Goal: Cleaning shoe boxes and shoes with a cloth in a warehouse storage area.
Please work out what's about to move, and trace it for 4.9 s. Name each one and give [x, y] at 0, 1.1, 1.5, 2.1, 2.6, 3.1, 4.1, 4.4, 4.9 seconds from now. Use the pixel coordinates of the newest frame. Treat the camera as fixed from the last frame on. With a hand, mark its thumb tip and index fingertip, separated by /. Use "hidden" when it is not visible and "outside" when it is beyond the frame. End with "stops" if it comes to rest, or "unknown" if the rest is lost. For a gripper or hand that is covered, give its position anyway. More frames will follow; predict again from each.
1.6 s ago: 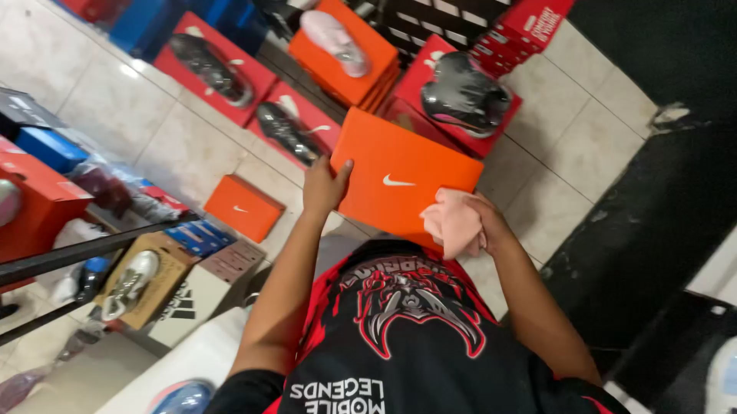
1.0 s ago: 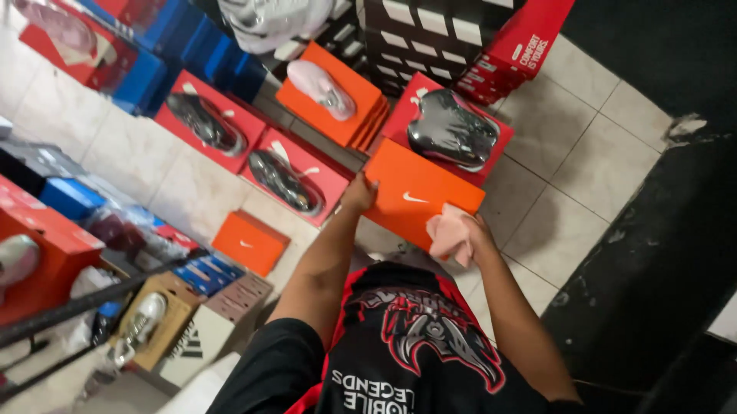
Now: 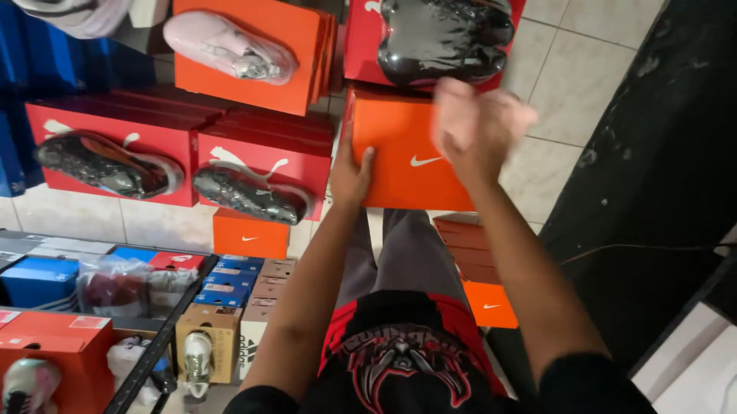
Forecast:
pink cloth: [481, 118] [474, 115] [368, 107] [399, 103] [382, 111] [447, 131] [437, 134] [503, 154] [490, 174]
left hand: [373, 147]/[352, 126] [368, 141]/[347, 120] [366, 143]/[343, 120] [349, 143]/[345, 124] [297, 145]/[319, 125] [308, 138]/[326, 125] [368, 139]/[347, 118] [369, 138]/[345, 120] [371, 139]/[339, 126]
right hand: [440, 134]/[476, 102] [461, 132]/[447, 96] [374, 117]/[351, 87] [381, 136]/[372, 91] [359, 139]/[369, 104] [411, 144]/[439, 123] [410, 159]/[419, 128] [452, 176]/[475, 148] [463, 185]/[495, 157]

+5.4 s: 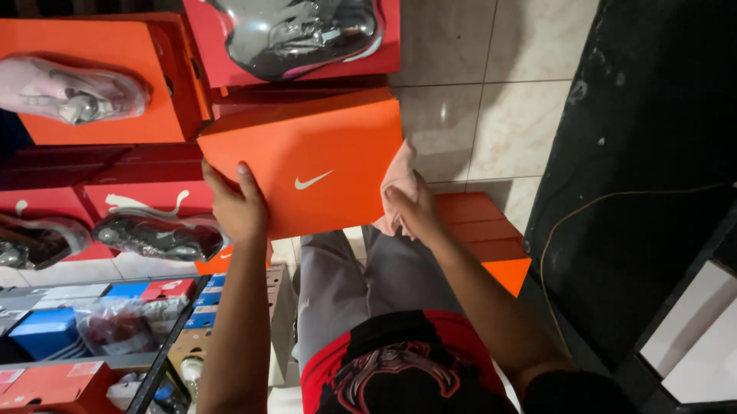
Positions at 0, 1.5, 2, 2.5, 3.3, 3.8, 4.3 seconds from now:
orange Nike shoe box: [309, 175] [311, 166] [312, 170] [299, 173] [320, 161] stops
pink cloth: [397, 190] [310, 228] [358, 214] [284, 279] [208, 155] [209, 171] [303, 78]
left hand: [240, 167]/[204, 160] [244, 166]/[208, 153] [244, 169]/[211, 155] [229, 193]/[193, 171] [210, 157]/[197, 144] [215, 169]/[222, 155] [373, 96]/[381, 73]
right hand: [385, 186]/[398, 162] [313, 218]/[297, 225] [359, 205]/[362, 205] [286, 284]/[291, 278] [322, 197]/[335, 136] [322, 195]/[337, 135] [329, 195]/[342, 137]

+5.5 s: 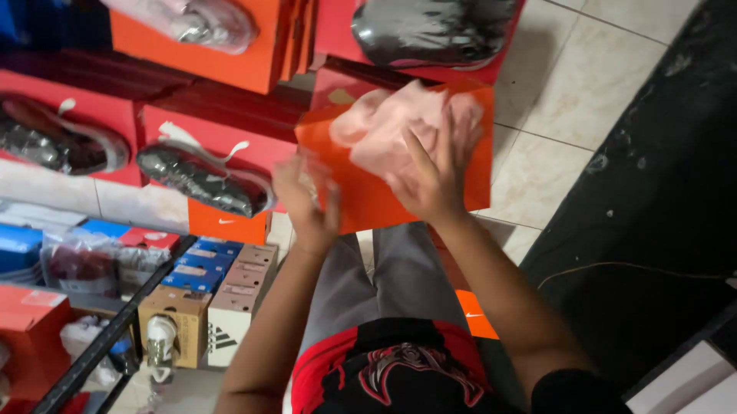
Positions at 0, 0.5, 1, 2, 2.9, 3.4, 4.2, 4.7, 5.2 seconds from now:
orange Nike shoe box: [397, 163] [394, 160] [397, 160] [390, 163] [422, 159] [374, 62] [375, 54] [362, 49] [359, 46]
pink cloth: [401, 129] [418, 131] [472, 124] [482, 142] [554, 220] [286, 48] [355, 7] [312, 21] [292, 0]
left hand: [335, 194]/[331, 176] [306, 170]/[301, 146] [317, 166]/[306, 144] [324, 167]/[305, 151] [275, 164]/[259, 115] [193, 45]/outside outside outside outside
right hand: [382, 173]/[402, 129] [384, 155]/[389, 125] [421, 139]/[440, 106] [468, 150]/[480, 129] [577, 200]/[558, 201] [260, 76]/[257, 42] outside [300, 31]/[309, 13] [264, 9]/outside

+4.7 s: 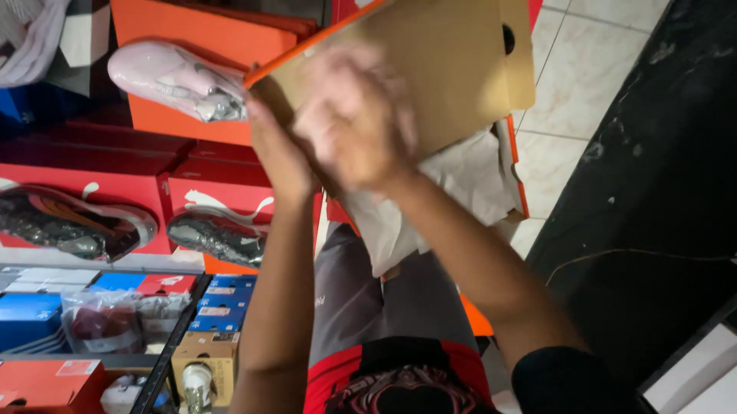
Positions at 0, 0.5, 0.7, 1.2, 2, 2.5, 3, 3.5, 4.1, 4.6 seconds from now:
orange Nike shoe box: [403, 127] [401, 125] [398, 129] [397, 132] [395, 131] [398, 129] [394, 128] [395, 125] [409, 128] [420, 125]
pink cloth: [351, 106] [338, 98] [446, 43] [440, 58] [445, 52] [455, 49] [455, 57] [453, 52] [336, 99] [350, 129]
left hand: [251, 104]/[262, 80] [244, 108]/[263, 74] [250, 108]/[262, 77] [256, 108]/[258, 85] [254, 111]/[257, 82] [259, 103]/[259, 84] [260, 102]/[259, 74] [265, 100]/[260, 72] [259, 103]/[257, 74] [259, 116]/[292, 97]
right hand: [340, 115]/[349, 100] [314, 111]/[308, 86] [422, 68]/[417, 25] [410, 73]/[417, 31] [396, 71]/[427, 16] [405, 47]/[442, 2] [403, 71]/[432, 22] [407, 64]/[444, 14] [326, 126]/[331, 86] [341, 152]/[346, 137]

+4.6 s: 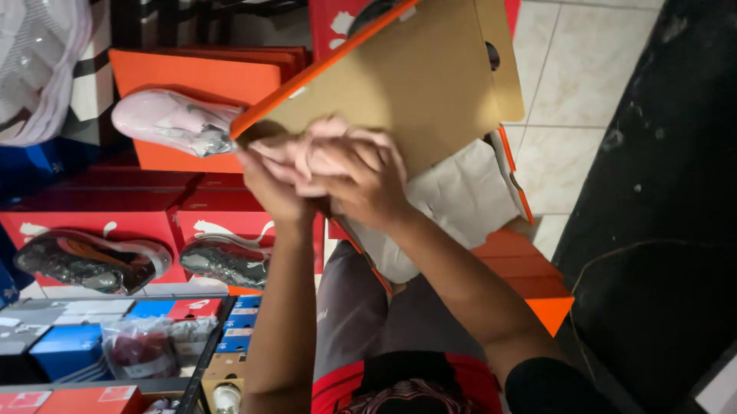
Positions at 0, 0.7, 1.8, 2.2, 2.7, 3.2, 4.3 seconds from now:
orange Nike shoe box: [397, 140] [438, 222] [553, 349] [546, 351] [535, 347] [533, 346] [555, 361]
pink cloth: [328, 153] [647, 316] [596, 369] [584, 365] [566, 357] [569, 355] [560, 349]
left hand: [240, 151]/[271, 129] [373, 250]/[329, 220] [522, 349]/[509, 316] [529, 347]/[501, 323] [522, 337]/[494, 320] [509, 328]/[495, 323] [483, 338]/[478, 322]
right hand: [322, 175]/[325, 161] [607, 298]/[652, 299] [585, 369]/[595, 353] [579, 369]/[580, 359] [563, 360]/[568, 348] [565, 356]/[574, 347] [555, 348]/[585, 348]

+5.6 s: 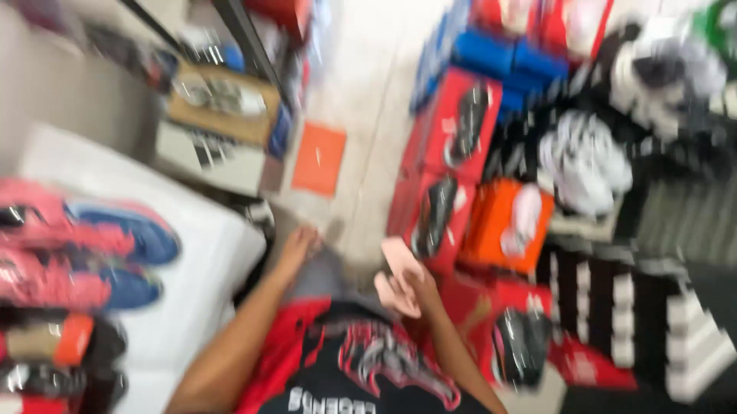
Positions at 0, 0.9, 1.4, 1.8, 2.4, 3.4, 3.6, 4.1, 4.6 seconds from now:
pink cloth: [398, 278] [349, 142] [349, 138] [364, 139] [444, 297] [437, 397] [422, 371] [476, 352] [471, 348]
orange Nike shoe box: [319, 158] [328, 152] [329, 153] [325, 150] [434, 225] [478, 354] [459, 333] [450, 315] [461, 323]
left hand: [314, 229]/[317, 228] [315, 189]/[304, 208] [312, 180]/[314, 189] [301, 167]/[286, 179] [400, 192]/[389, 166] [483, 309]/[481, 288] [466, 293]/[471, 275] [480, 281]/[485, 265] [489, 288]/[492, 272]
right hand: [404, 269]/[404, 257] [348, 140]/[351, 132] [348, 137]/[349, 131] [358, 134]/[368, 123] [455, 295]/[463, 295] [450, 404]/[444, 408] [435, 375]/[429, 384] [467, 337]/[481, 346] [464, 327]/[475, 339]

